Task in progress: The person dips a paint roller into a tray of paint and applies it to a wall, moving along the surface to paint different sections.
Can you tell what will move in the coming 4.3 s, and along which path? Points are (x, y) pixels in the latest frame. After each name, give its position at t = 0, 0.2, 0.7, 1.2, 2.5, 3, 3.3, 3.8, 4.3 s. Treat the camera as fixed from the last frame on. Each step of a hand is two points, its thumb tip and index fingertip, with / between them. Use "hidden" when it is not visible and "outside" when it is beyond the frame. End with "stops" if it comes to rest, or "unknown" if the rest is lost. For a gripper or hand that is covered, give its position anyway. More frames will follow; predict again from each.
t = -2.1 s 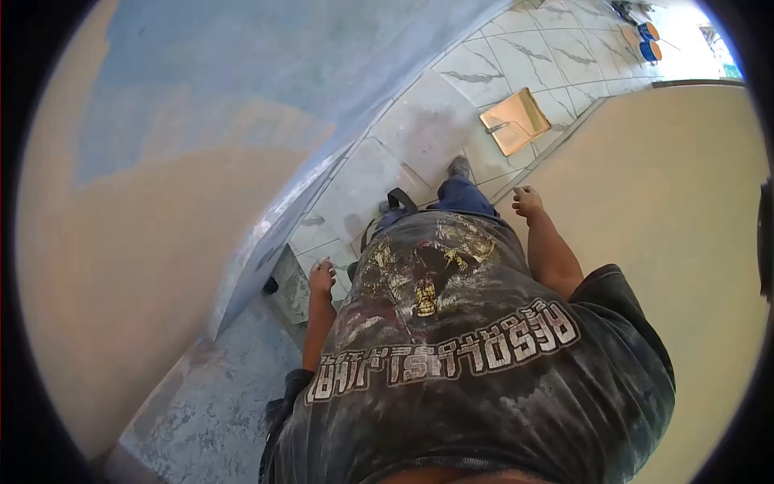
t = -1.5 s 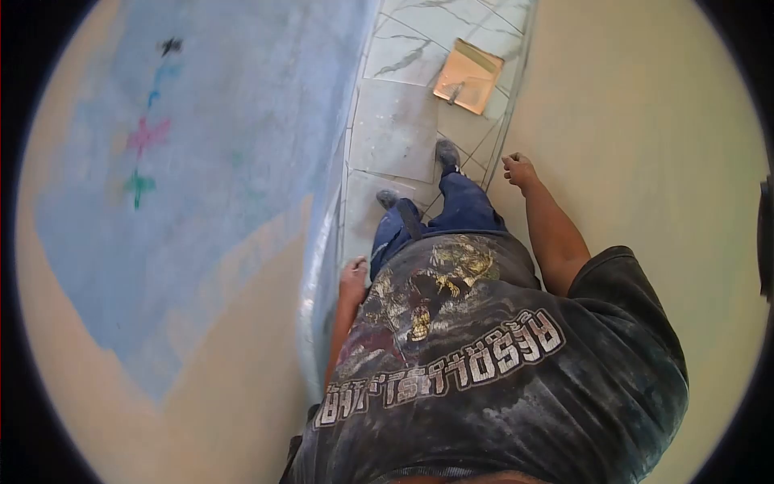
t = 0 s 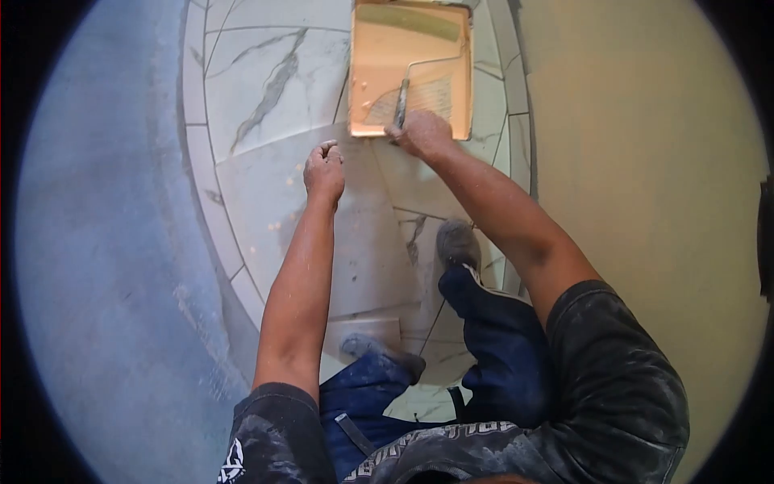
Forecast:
paint roller: (410, 24) (412, 26) (408, 37) (407, 51) (413, 85) (405, 74) (405, 62) (417, 81) (415, 114)
orange paint tray: (410, 69) (410, 69) (421, 81) (415, 86) (411, 88) (410, 89) (410, 86) (409, 88) (404, 95)
left hand: (336, 146)/(338, 146) (346, 130)/(342, 130) (380, 147)/(380, 152) (378, 154)/(377, 159) (373, 153)/(371, 158) (370, 154)/(367, 152) (371, 153)/(368, 147) (371, 152)/(366, 150) (362, 165)/(362, 153)
right hand: (394, 129)/(414, 129) (396, 132)/(408, 137) (435, 119)/(437, 128) (444, 139)/(449, 141) (459, 193)/(469, 189) (445, 178)/(455, 174) (440, 165)/(450, 160) (461, 189)/(463, 190) (462, 228)/(466, 224)

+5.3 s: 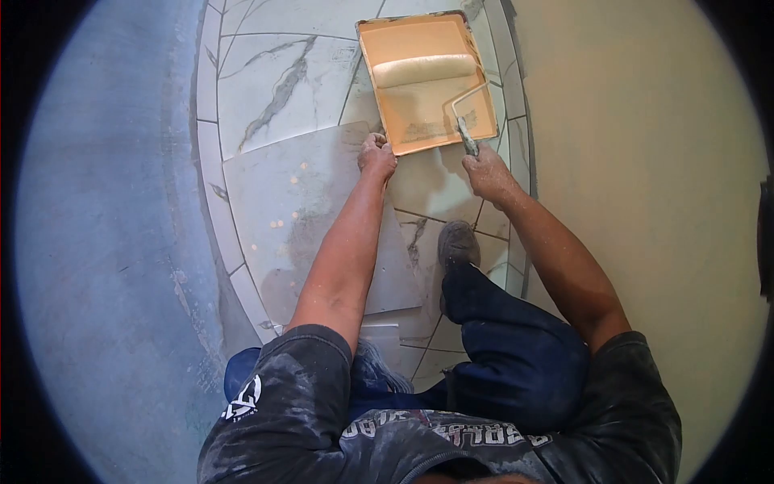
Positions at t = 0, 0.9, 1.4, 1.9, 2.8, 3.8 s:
paint roller: (424, 71) (432, 95) (418, 56) (422, 63) (442, 123) (420, 57)
right hand: (467, 159)/(476, 159) (482, 192)/(490, 189) (463, 137)/(471, 139) (472, 145)/(476, 146) (494, 227)/(501, 220) (461, 142)/(469, 143)

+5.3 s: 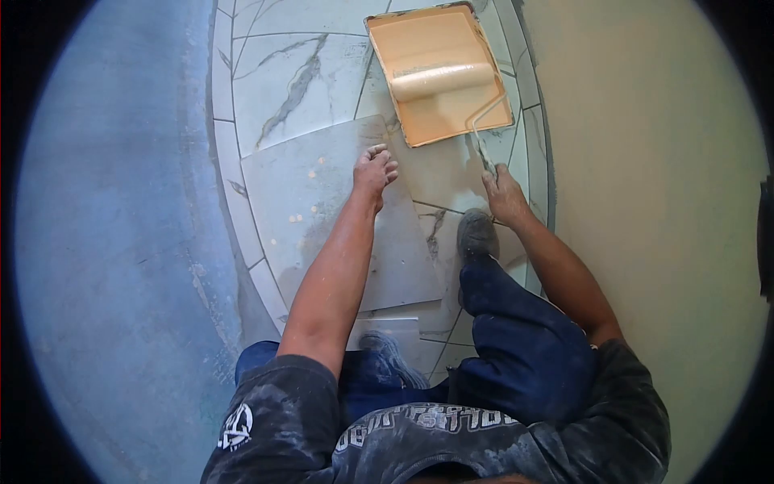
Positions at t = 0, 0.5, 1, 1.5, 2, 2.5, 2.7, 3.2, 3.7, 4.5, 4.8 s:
paint roller: (444, 82) (451, 92) (434, 55) (432, 53) (453, 89) (466, 124) (464, 124) (460, 115) (434, 57) (452, 95) (460, 114)
left hand: (386, 153)/(384, 148) (341, 268)/(348, 260) (320, 272)/(325, 261) (412, 173)/(407, 169) (420, 159)/(415, 158) (417, 157)/(420, 157) (419, 159)/(418, 157) (421, 156)/(418, 158) (417, 151)/(416, 155) (415, 155)/(413, 154) (410, 158)/(410, 152)
right hand: (486, 175)/(495, 176) (489, 191)/(498, 189) (468, 139)/(478, 141) (470, 137)/(481, 139) (498, 185)/(505, 181) (517, 222)/(523, 215) (515, 223)/(521, 217) (507, 209)/(513, 206) (479, 142)/(488, 143) (503, 190)/(509, 187) (514, 210)/(519, 203)

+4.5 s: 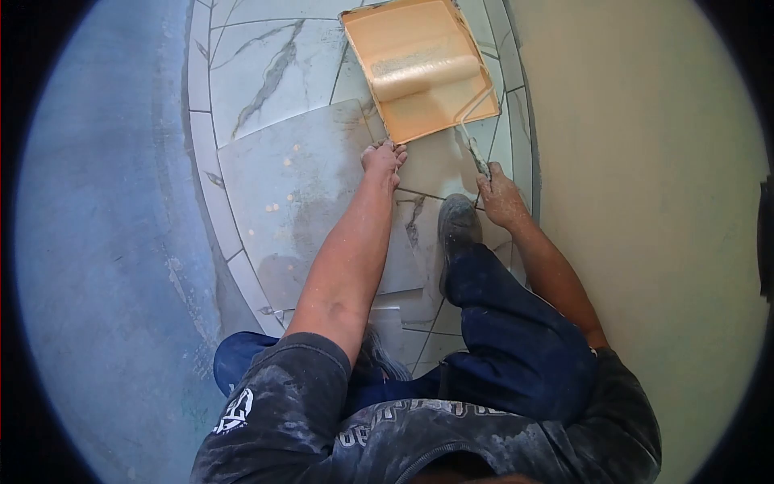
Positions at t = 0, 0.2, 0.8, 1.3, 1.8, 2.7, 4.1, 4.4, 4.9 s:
paint roller: (427, 79) (436, 98) (421, 63) (438, 106) (418, 55) (428, 76) (416, 45) (424, 61) (436, 96)
right hand: (481, 177)/(488, 174) (493, 198)/(499, 190) (467, 157)/(477, 156) (491, 208)/(498, 201) (463, 147)/(474, 149) (474, 172)/(483, 170) (460, 136)/(470, 136) (475, 158)/(485, 156) (486, 199)/(494, 193)

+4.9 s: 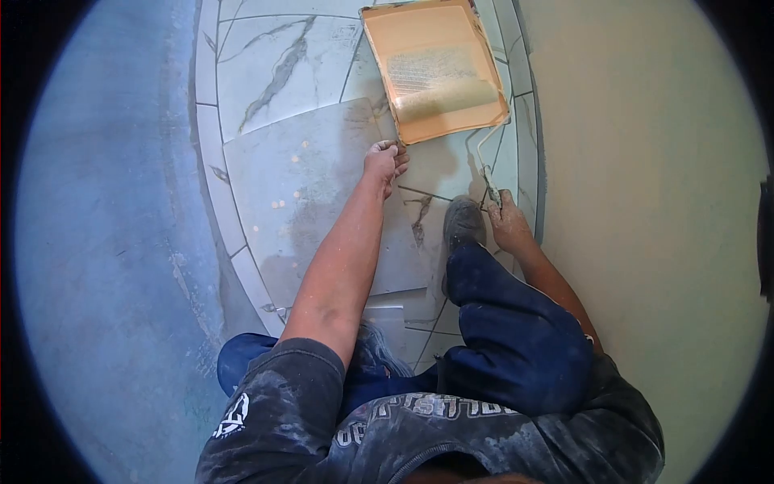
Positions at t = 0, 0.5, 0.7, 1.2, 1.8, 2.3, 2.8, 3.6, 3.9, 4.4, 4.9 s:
paint roller: (445, 100) (431, 47) (433, 44) (437, 74) (438, 64) (441, 72) (421, 32) (433, 57) (435, 57) (420, 32) (421, 36)
left hand: (395, 146)/(394, 143) (372, 180)/(373, 177) (358, 223)/(360, 220) (306, 278)/(311, 270) (304, 271)/(310, 263) (308, 267)/(313, 259) (401, 158)/(397, 158) (403, 138)/(402, 141) stops
right hand: (491, 203)/(499, 197) (461, 145)/(472, 147) (464, 145)/(473, 147) (475, 175)/(485, 176) (479, 169)/(486, 171) (480, 173)/(491, 173) (460, 117)/(471, 116) (472, 153)/(483, 150) (480, 155)/(489, 154) (463, 115)/(473, 112) (469, 122)/(478, 121)

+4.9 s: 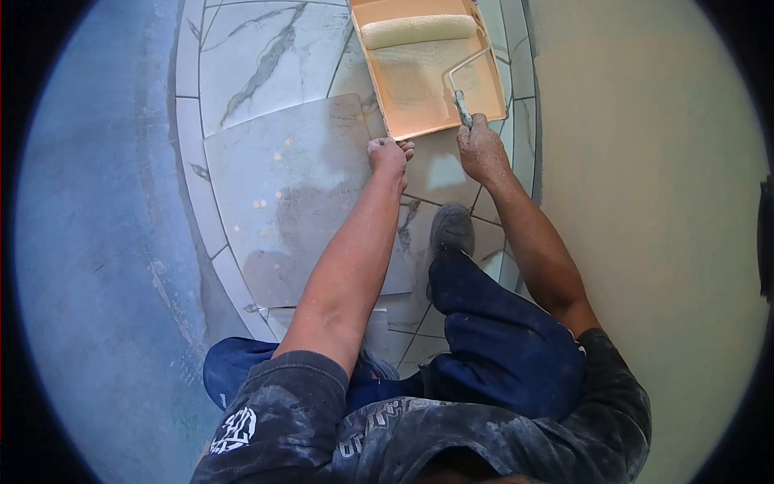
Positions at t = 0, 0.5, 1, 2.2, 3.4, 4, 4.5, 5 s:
paint roller: (420, 31) (419, 27) (434, 71) (435, 74) (434, 70) (440, 74) (427, 51) (434, 66)
right hand: (465, 128)/(474, 127) (463, 119)/(472, 117) (478, 178)/(487, 170) (475, 183)/(485, 175) (478, 176)/(488, 173) (490, 186)/(498, 178) (472, 155)/(482, 151) (488, 179)/(496, 170)

